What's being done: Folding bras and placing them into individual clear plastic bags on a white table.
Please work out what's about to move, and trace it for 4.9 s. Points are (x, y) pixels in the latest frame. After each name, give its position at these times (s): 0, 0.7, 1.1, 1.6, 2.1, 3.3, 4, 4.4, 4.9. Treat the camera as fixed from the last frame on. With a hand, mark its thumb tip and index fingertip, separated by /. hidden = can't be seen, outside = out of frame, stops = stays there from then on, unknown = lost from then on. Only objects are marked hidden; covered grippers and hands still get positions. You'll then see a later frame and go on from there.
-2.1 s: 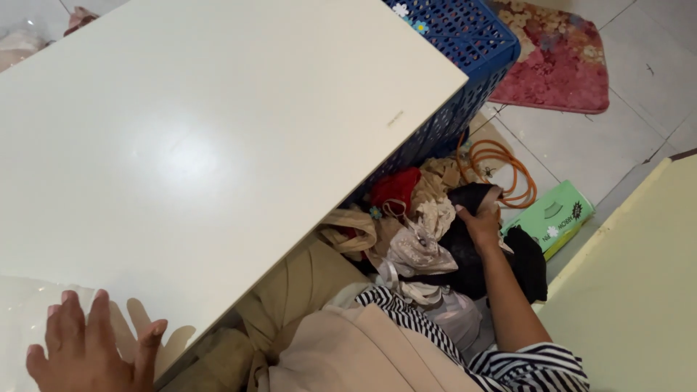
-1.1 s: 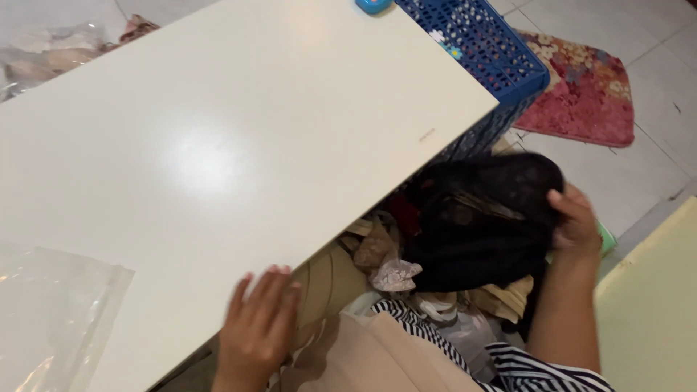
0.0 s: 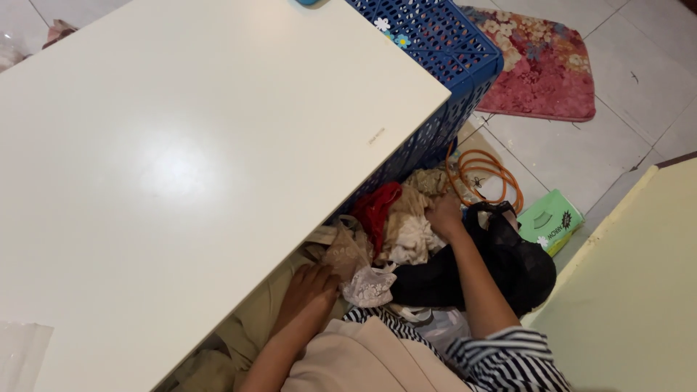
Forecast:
cream bra with beige straps: (409, 223) (409, 223) (409, 223) (409, 223) (409, 223) (409, 223) (409, 223) (365, 225) (375, 232)
pale green bra: (428, 182) (428, 182) (419, 188) (439, 194) (438, 182) (421, 243) stops
red bra: (377, 209) (377, 209) (377, 209) (377, 209) (377, 209) (377, 209) (453, 199) (416, 181) (416, 181)
pale lilac lace bra: (368, 284) (368, 284) (368, 284) (368, 284) (368, 284) (390, 277) (425, 234) (467, 226) hidden
left hand: (336, 291)/(335, 279) (333, 299)/(338, 277) (207, 262)/(207, 246) (204, 253)/(196, 235) (203, 258)/(193, 241) (203, 252)/(197, 241) (208, 247)/(201, 235) (208, 247)/(202, 235) (203, 251)/(197, 240)
right hand: (427, 211)/(431, 203) (425, 213)/(426, 193) (422, 191)/(423, 195) (453, 209)/(453, 191) (504, 164)/(490, 144) (397, 260)/(400, 245) (437, 236)/(441, 227) (403, 236)/(411, 222) (463, 183)/(455, 181)

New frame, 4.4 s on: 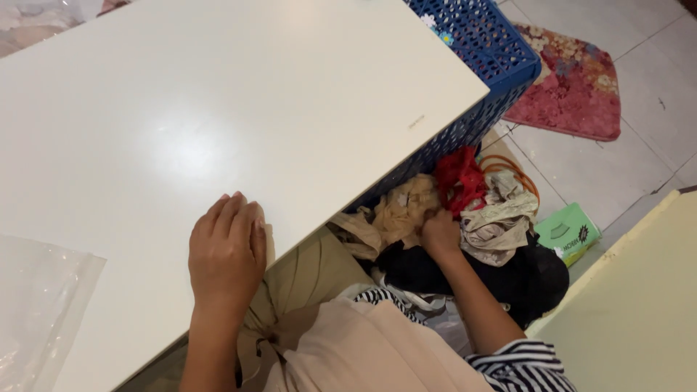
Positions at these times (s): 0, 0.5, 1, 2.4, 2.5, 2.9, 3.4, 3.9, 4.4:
cream bra with beige straps: (408, 209) (438, 207) (455, 206) (350, 230) (318, 209) outside (30, 233) (15, 245) outside
left hand: (260, 214)/(253, 203) (255, 217)/(249, 207) (255, 215)/(249, 205) (268, 214)/(262, 206) (298, 240)/(290, 204) (121, 190)/(64, 146) (104, 314)/(100, 294) (279, 329)/(308, 326) (65, 315)/(12, 285)
right hand: (423, 233)/(431, 220) (495, 183)/(486, 181) (420, 214)/(419, 217) (439, 167)/(435, 147) (434, 115)/(428, 98) outside (273, 143)/(238, 113) (131, 211)/(95, 169) (123, 210)/(126, 185)

